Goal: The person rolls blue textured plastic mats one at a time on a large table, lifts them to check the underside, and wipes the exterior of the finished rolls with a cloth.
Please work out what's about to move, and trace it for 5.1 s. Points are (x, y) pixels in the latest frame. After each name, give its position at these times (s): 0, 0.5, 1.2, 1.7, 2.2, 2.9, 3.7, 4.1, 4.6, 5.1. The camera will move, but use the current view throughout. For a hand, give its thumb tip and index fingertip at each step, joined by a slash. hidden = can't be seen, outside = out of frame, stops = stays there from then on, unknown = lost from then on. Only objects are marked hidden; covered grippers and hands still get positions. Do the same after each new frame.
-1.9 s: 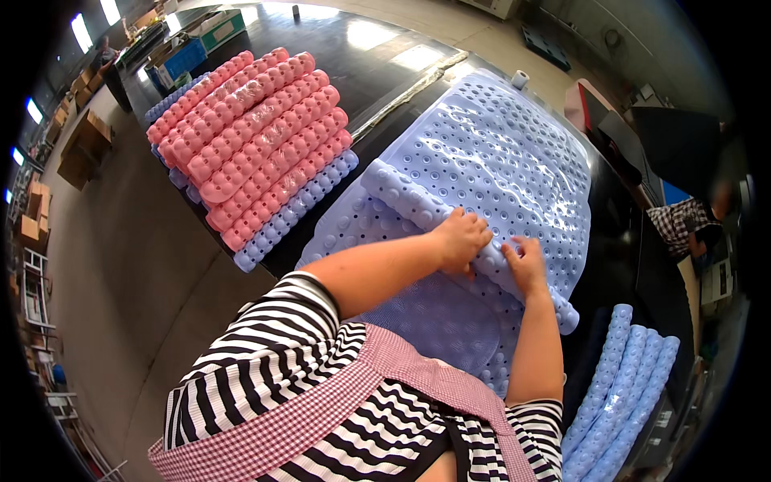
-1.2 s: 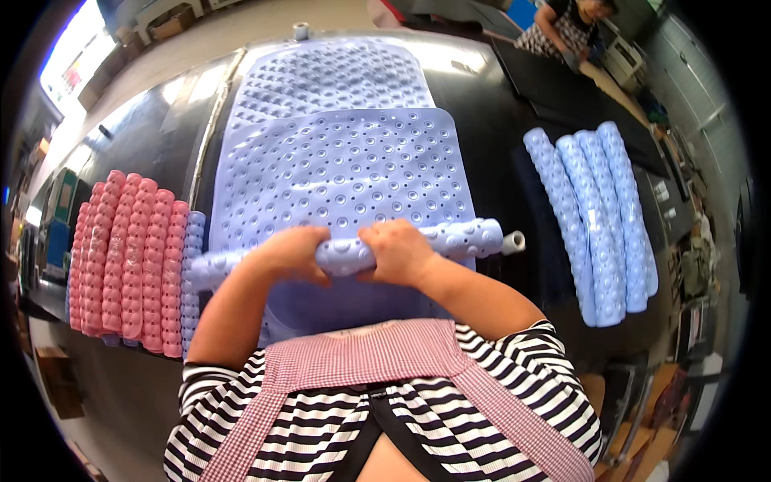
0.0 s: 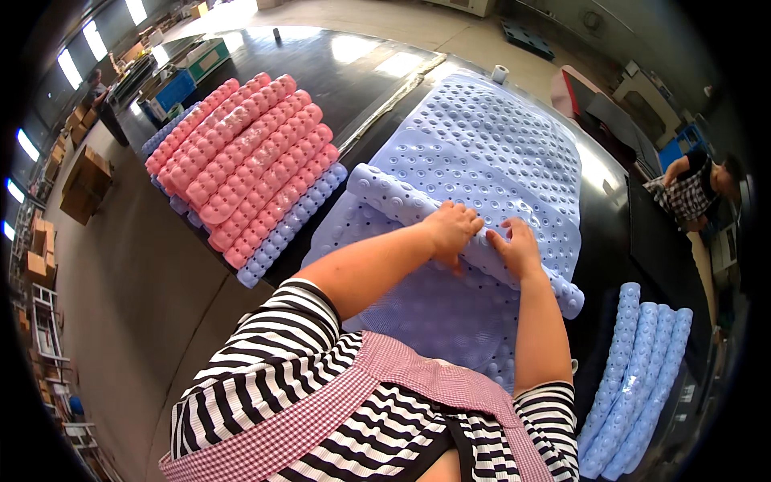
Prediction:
blue textured bath mat: (472, 231) (477, 233) (461, 276) (484, 268) (476, 264) (470, 268) (454, 286) (461, 267) (480, 223) (491, 190)
small roll of clear wrapping film: (567, 365) (567, 365) (567, 365) (567, 365) (574, 359) (483, 253) (444, 336) (471, 271) (507, 203) (498, 190)
left hand: (459, 266)/(479, 223) (451, 253)/(468, 226) (443, 305)/(470, 260) (442, 278)/(465, 242) (450, 280)/(474, 242) (474, 283)/(490, 229) (474, 260)/(471, 254) (452, 224)/(451, 212) (451, 243)/(474, 196) (476, 183)/(489, 171)
right hand: (489, 234)/(500, 233) (479, 267)/(500, 234) (466, 295)/(485, 264) (570, 307)/(576, 301) (580, 358)/(579, 354) (482, 246)/(479, 248) (434, 321)/(509, 271) (466, 259)/(499, 224) (500, 202)/(497, 195) (495, 189)/(491, 180)

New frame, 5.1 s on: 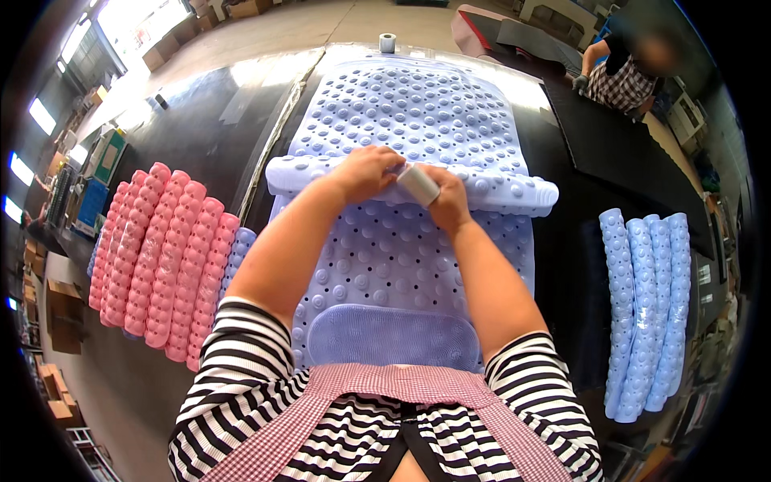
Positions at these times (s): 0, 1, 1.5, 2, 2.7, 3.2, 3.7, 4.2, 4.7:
blue textured bath mat: (412, 184) (405, 293) (408, 237) (410, 186) (395, 220) (386, 172) (386, 152) (405, 198) (526, 286)
small roll of clear wrapping film: (418, 184) (433, 285) (426, 250) (418, 162) (412, 287) (407, 132) (390, 184) (552, 328) (556, 350)
left hand: (393, 184)/(403, 162) (386, 312)/(386, 266) (387, 238)/(393, 222) (394, 206)/(398, 157) (371, 207)/(365, 189) (372, 204)/(369, 161) (360, 177)/(362, 131) (417, 209)/(400, 201) (532, 322)/(528, 307)
right hand: (415, 183)/(407, 174) (419, 291)/(411, 277) (422, 248)/(412, 236) (418, 161)/(409, 158) (409, 285)/(403, 267) (403, 136)/(396, 130) (383, 191)/(375, 179) (558, 328)/(557, 326) (505, 415)/(522, 381)

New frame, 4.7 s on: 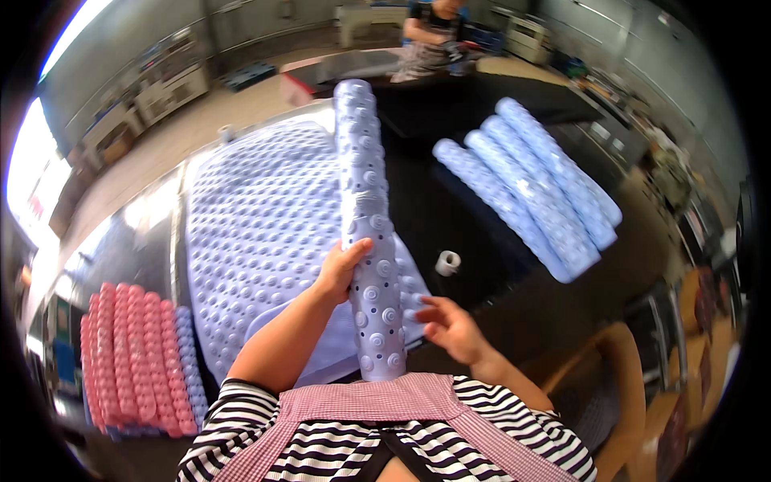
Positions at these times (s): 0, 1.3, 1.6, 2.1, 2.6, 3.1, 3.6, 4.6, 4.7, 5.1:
blue textured bath mat: (367, 229) (542, 188) (542, 184) stops
blue textured bath mat: (289, 229) (289, 229) (289, 229) (289, 229) (282, 256) (277, 246) (259, 168) (297, 251) (299, 253) (298, 261)
left hand: (370, 242)/(376, 240) (424, 353)/(413, 336) (429, 351)/(416, 331) (262, 386)/(258, 387) (232, 388)/(223, 389) (190, 355)/(189, 340) (122, 71)/(160, 56) (202, 340)/(191, 331) (207, 351)/(197, 340) (253, 407)/(243, 409)
right hand: (425, 329)/(427, 298) (588, 248)/(592, 218) (585, 234)/(593, 206) (465, 303)/(456, 285) (425, 281)/(429, 272) (424, 279)/(431, 272) (262, 286)/(250, 264) (396, 305)/(405, 281) (398, 300)/(406, 275) (438, 301)/(435, 288)

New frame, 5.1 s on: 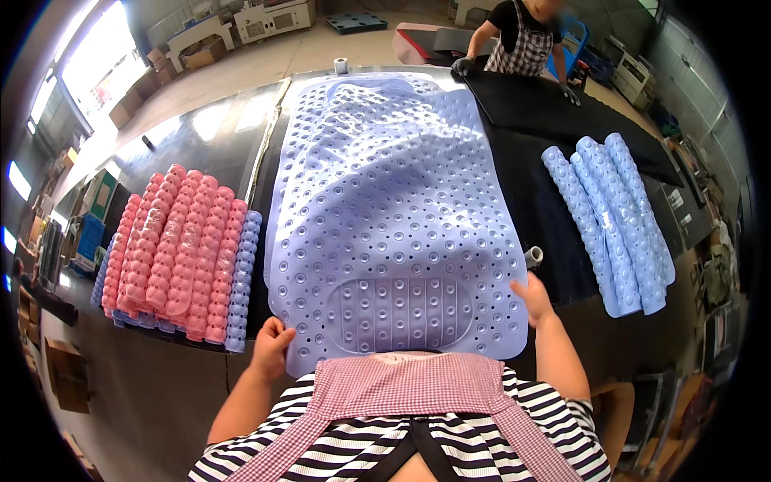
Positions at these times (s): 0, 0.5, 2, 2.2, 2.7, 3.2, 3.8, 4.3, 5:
blue textured bath mat: (392, 205) (374, 99) (373, 190) (375, 174) (377, 179) (388, 182) (387, 182) (388, 180) (388, 175)
left hand: (298, 333)/(285, 332) (231, 74)/(236, 72) (312, 305)/(308, 291) (359, 276)/(355, 243) (358, 289)/(358, 267) (358, 302)/(358, 287) (356, 306)/(361, 293) (356, 277)/(349, 268) (358, 265)/(343, 264)
right hand: (512, 288)/(511, 276) (511, 75)/(514, 72) (527, 266)/(498, 258) (452, 256)/(450, 222) (428, 283)/(423, 257) (419, 299)/(418, 280) (423, 298)/(419, 284) (417, 274)/(428, 267) (418, 265)/(428, 261)

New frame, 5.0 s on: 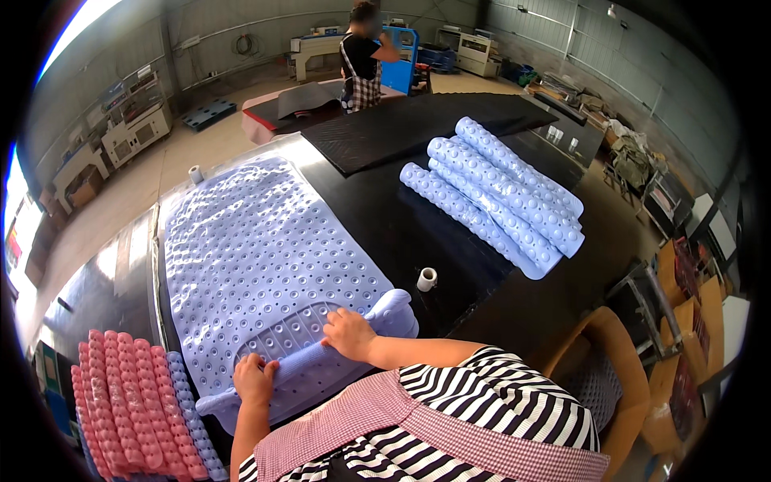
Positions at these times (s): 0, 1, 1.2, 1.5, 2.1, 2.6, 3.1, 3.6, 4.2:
blue textured bath mat: (265, 271) (264, 271) (261, 271) (261, 272) (260, 275) (258, 272) (257, 270) (258, 271) (240, 271)
left hand: (275, 365)/(263, 370) (262, 378)/(252, 384) (262, 378)/(241, 387) (262, 380)/(242, 392) (259, 364)/(252, 361) (280, 382)/(264, 371) (254, 334)/(242, 329) (273, 341)/(254, 335) (247, 284)/(242, 293)
right hand: (324, 342)/(331, 334) (335, 340)/(347, 327) (339, 341)/(354, 325) (339, 340)/(356, 326) (335, 330)/(347, 312) (336, 339)/(339, 332) (312, 308)/(321, 294) (311, 313)/(324, 303) (293, 276)/(310, 265)

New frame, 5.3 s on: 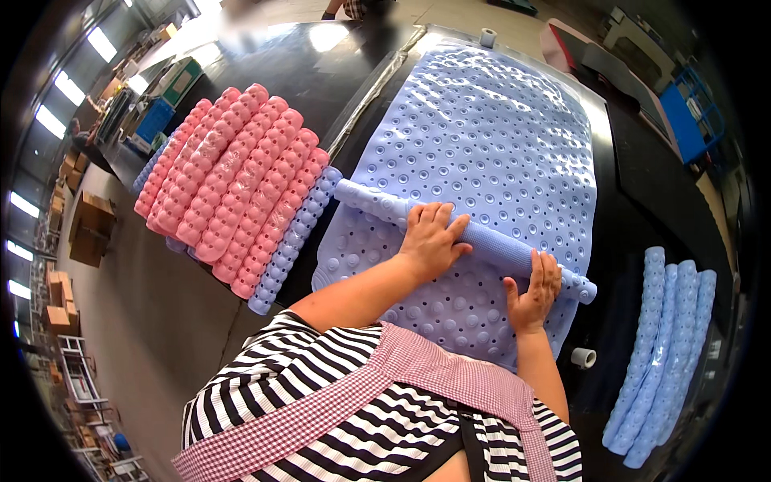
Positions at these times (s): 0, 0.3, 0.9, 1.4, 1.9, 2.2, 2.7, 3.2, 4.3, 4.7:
blue textured bath mat: (476, 193) (485, 171) (496, 163) (469, 252) (467, 255) (470, 259) (455, 268) (447, 265) (496, 194) (499, 184)
left hand: (468, 247)/(466, 218) (497, 188)/(490, 159) (463, 195)/(474, 160) (431, 309)/(442, 274) (343, 234)/(330, 220) (339, 236)/(325, 222) (331, 258)/(311, 238) (450, 329)/(461, 296) (493, 233)/(482, 193) (465, 210)/(488, 169)
right hand: (507, 275)/(537, 251) (529, 221)/(540, 206) (500, 208)/(513, 182) (479, 322)/(490, 294) (542, 323)/(559, 307) (540, 323)/(578, 317) (535, 334)/(575, 327) (544, 328)/(576, 321) (500, 242)/(525, 213) (492, 219)/(511, 188)

